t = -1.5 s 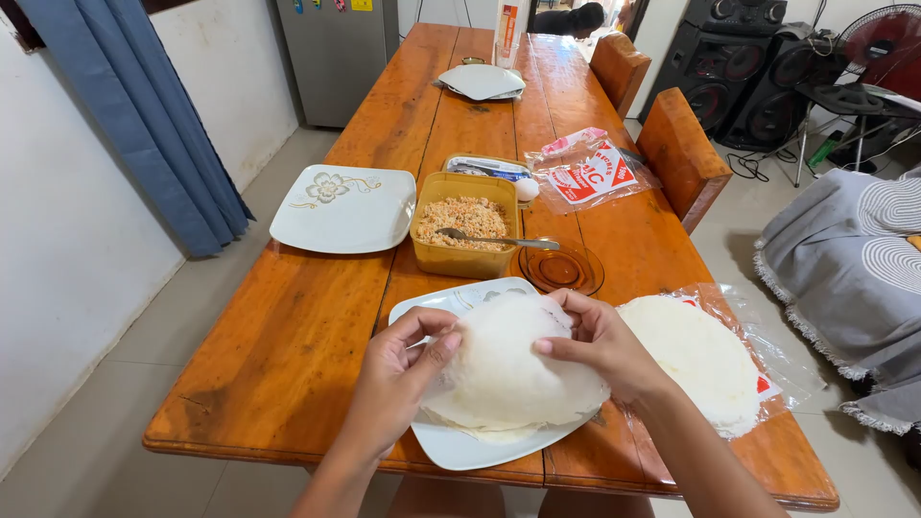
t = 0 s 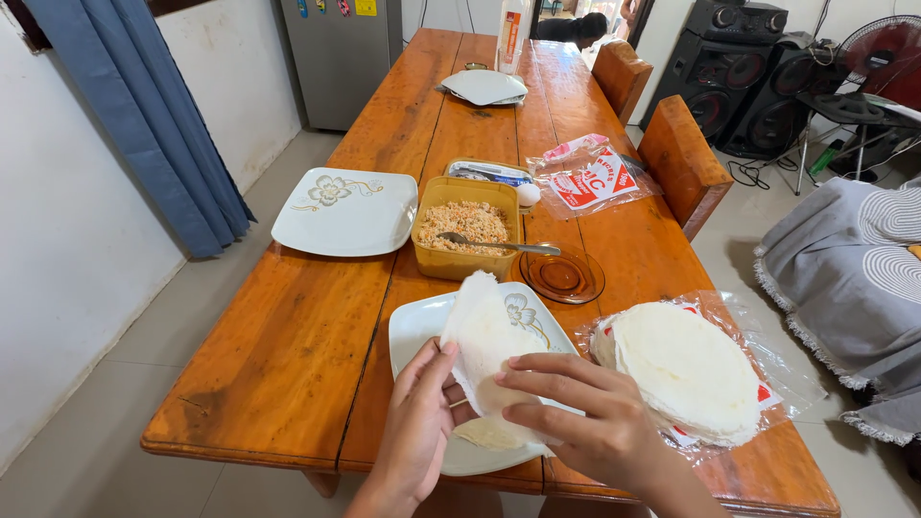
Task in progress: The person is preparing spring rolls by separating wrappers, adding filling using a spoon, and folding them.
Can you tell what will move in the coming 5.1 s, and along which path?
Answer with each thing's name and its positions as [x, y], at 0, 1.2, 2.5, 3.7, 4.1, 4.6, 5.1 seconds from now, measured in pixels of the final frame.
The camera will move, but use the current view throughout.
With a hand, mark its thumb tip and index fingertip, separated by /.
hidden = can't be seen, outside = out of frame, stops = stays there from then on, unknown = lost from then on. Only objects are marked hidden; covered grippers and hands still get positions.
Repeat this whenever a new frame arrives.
thin round spring roll wrapper: [486, 345] [490, 363] [496, 359] [506, 359] [513, 361] [530, 382] [533, 385]
left hand: [446, 346]/[473, 342] [522, 393]/[527, 366] [521, 391]/[523, 384] [510, 397]/[518, 373] [514, 398]/[523, 375] [506, 393]/[495, 405] [504, 360]/[511, 346]
right hand: [522, 418]/[515, 406] [541, 385]/[541, 367] [539, 381]/[544, 366] [534, 358]/[543, 338] [519, 369]/[536, 356] [531, 342]/[552, 343] [526, 355]/[520, 330]

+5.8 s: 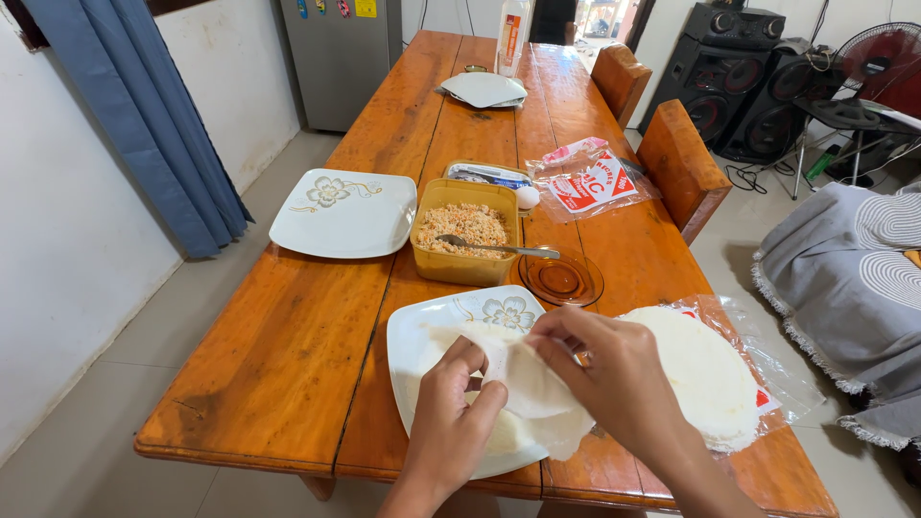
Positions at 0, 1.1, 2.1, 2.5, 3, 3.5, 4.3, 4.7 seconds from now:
thin round spring roll wrapper: [538, 388] [545, 389] [550, 389] [546, 392] [552, 387] [529, 381] [532, 367] [532, 365]
thin round spring roll wrapper: [489, 360] [490, 364] [504, 382] [506, 388] [513, 401] [497, 379] [498, 379] [498, 386]
left hand: [496, 383]/[502, 376] [511, 366]/[515, 351] [498, 367]/[499, 362] [500, 377]/[516, 356] [489, 381]/[491, 385] [493, 347]/[488, 308] [501, 355]/[505, 354] [497, 325]/[496, 327]
right hand: [537, 343]/[543, 333] [537, 344]/[534, 331] [548, 331]/[533, 314] [527, 339]/[523, 315] [552, 325]/[537, 306] [531, 345]/[525, 318] [534, 319]/[544, 298] [530, 327]/[537, 326]

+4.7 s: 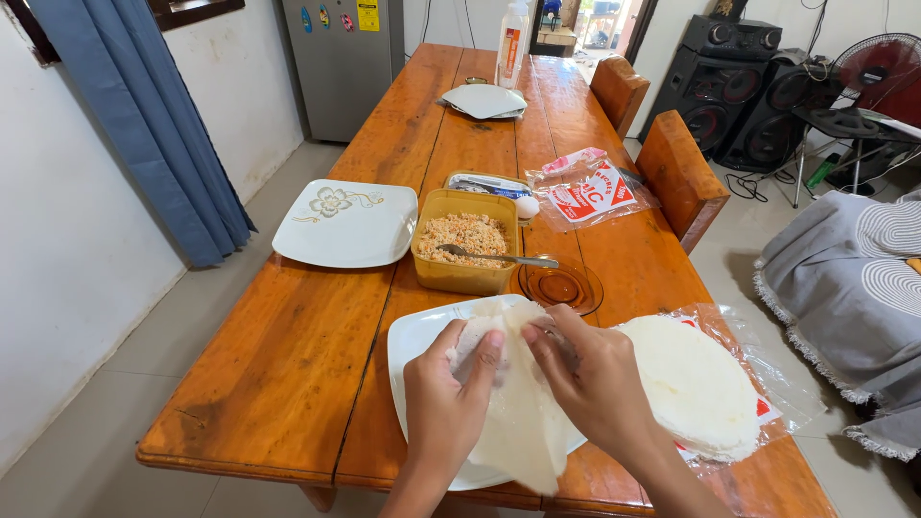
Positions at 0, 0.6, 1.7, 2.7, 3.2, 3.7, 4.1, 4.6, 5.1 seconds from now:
thin round spring roll wrapper: [535, 374] [559, 332] [586, 307] [643, 325] [520, 361] [490, 363] [491, 361] [529, 338] [649, 335]
thin round spring roll wrapper: [501, 396] [490, 372] [474, 358] [486, 351] [442, 367] [443, 388] hidden hidden hidden
left hand: [499, 334]/[499, 337] [456, 316]/[453, 322] [410, 313]/[415, 319] [452, 305]/[485, 313] [430, 328]/[467, 328] [455, 344]/[474, 333] [464, 333]/[481, 320] [484, 298]/[498, 282] [597, 338]/[618, 287]
right hand: [532, 336]/[540, 335] [579, 293]/[580, 300] [640, 271]/[635, 284] [678, 268]/[673, 270] [557, 289]/[539, 280] [523, 324]/[525, 293] [533, 316]/[537, 284] [567, 363]/[591, 272] [678, 368]/[708, 287]

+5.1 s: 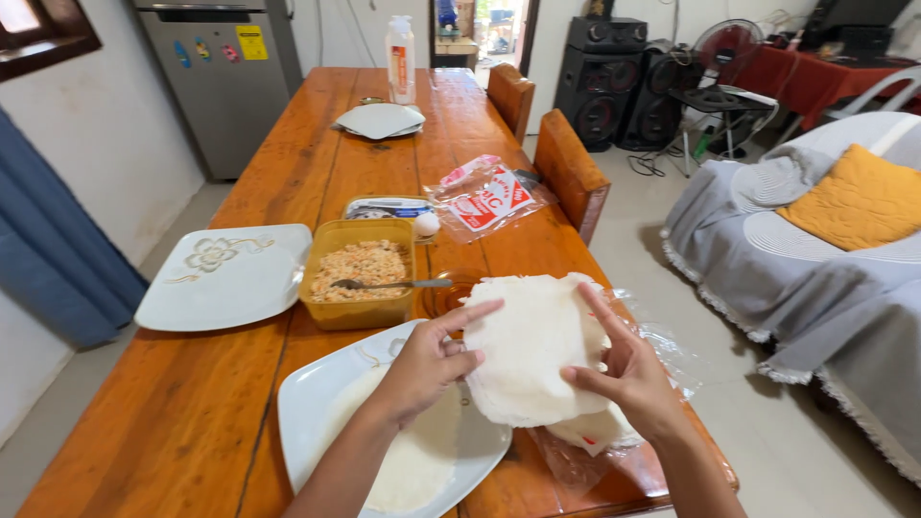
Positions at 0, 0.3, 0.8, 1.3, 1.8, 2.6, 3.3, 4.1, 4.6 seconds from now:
thin round spring roll wrapper: [532, 348] [584, 342] [591, 348] [594, 375] stops
thin round spring roll wrapper: [396, 439] [396, 439] [396, 439] [396, 439] [396, 439] [402, 440] [411, 380] [388, 410] [372, 409]
left hand: [483, 362]/[500, 303] [546, 368]/[538, 297] [557, 371]/[547, 304] [521, 352]/[513, 315] [407, 406]/[409, 371] [374, 464]/[374, 407] [351, 418]/[350, 384] [336, 417]/[355, 414] [365, 417]/[377, 414]
right hand: [563, 376]/[581, 287] [606, 372]/[629, 295] [616, 377]/[642, 303] [614, 367]/[624, 319] [484, 397]/[475, 368] [424, 404]/[416, 354] [452, 338]/[446, 330] [414, 380]/[406, 347] [377, 418]/[375, 407]

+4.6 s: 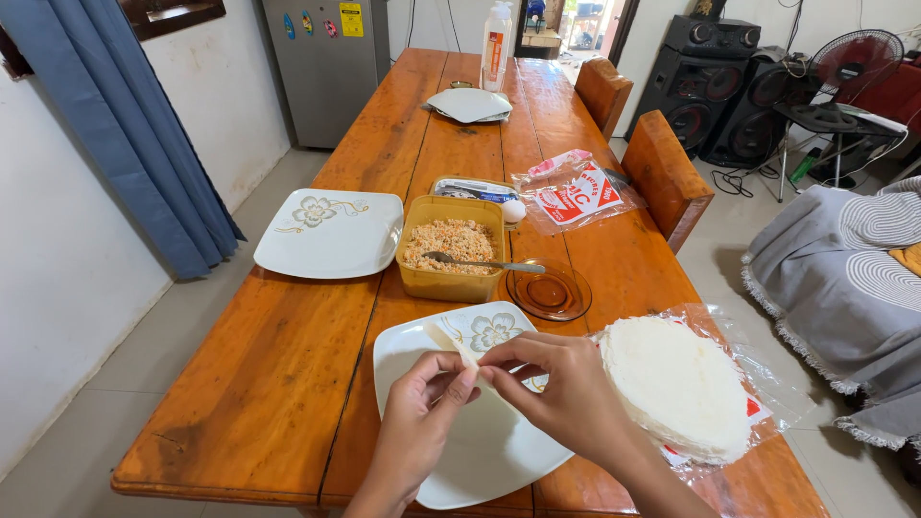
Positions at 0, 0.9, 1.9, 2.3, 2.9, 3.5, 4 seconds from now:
thin round spring roll wrapper: [475, 367] [495, 376] [506, 383] [507, 391] [514, 387] [521, 394] [520, 381]
thin round spring roll wrapper: hidden [459, 355] [465, 361] [463, 360] [475, 365] [488, 372] [498, 384]
left hand: [470, 372]/[476, 372] [480, 372]/[486, 371] [482, 377]/[490, 380] [498, 363]/[484, 376] [483, 365]/[477, 378] [506, 366]/[488, 380] [496, 348]/[480, 358]
right hand: [489, 373]/[485, 363] [496, 377]/[500, 367] [501, 353]/[510, 357] [502, 355]/[513, 351] [533, 337]/[536, 330] [524, 345]/[525, 318] [539, 330]/[533, 313]

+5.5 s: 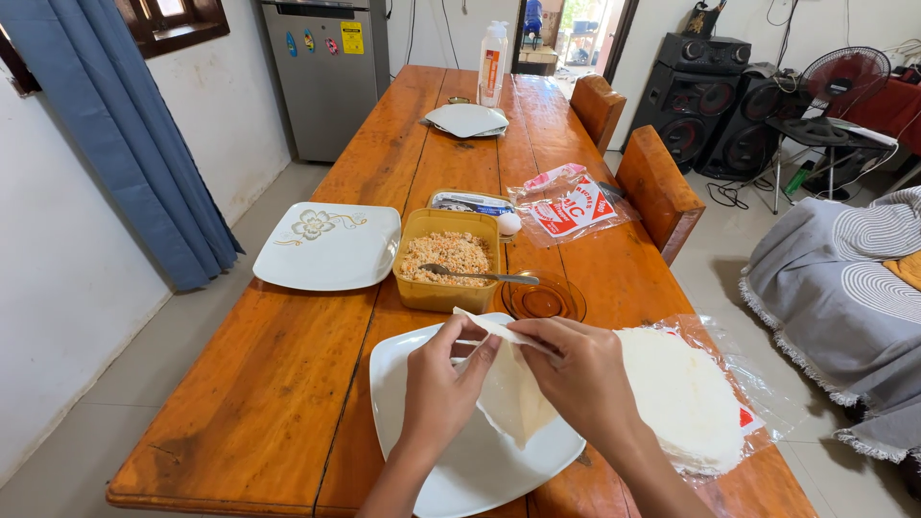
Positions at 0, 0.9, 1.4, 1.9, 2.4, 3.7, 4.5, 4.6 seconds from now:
thin round spring roll wrapper: [518, 381] [531, 355] [542, 365] [540, 371] [568, 344] [610, 321] [749, 335] [782, 344]
thin round spring roll wrapper: [492, 377] [484, 365] [495, 372] [493, 383] [486, 353] [474, 324] [528, 308] [562, 318]
left hand: [499, 339]/[488, 336] [456, 329]/[452, 336] [495, 347]/[490, 355] [484, 319]/[482, 333] [454, 309]/[461, 332] [414, 307]/[431, 327] [493, 269]/[507, 292] [530, 271]/[528, 300]
right hand: [520, 345]/[515, 324] [562, 312]/[574, 318] [536, 322]/[549, 325] [540, 324]/[551, 333] [583, 302]/[583, 307] [664, 300]/[654, 303] [817, 317]/[806, 330] [856, 328]/[847, 336]

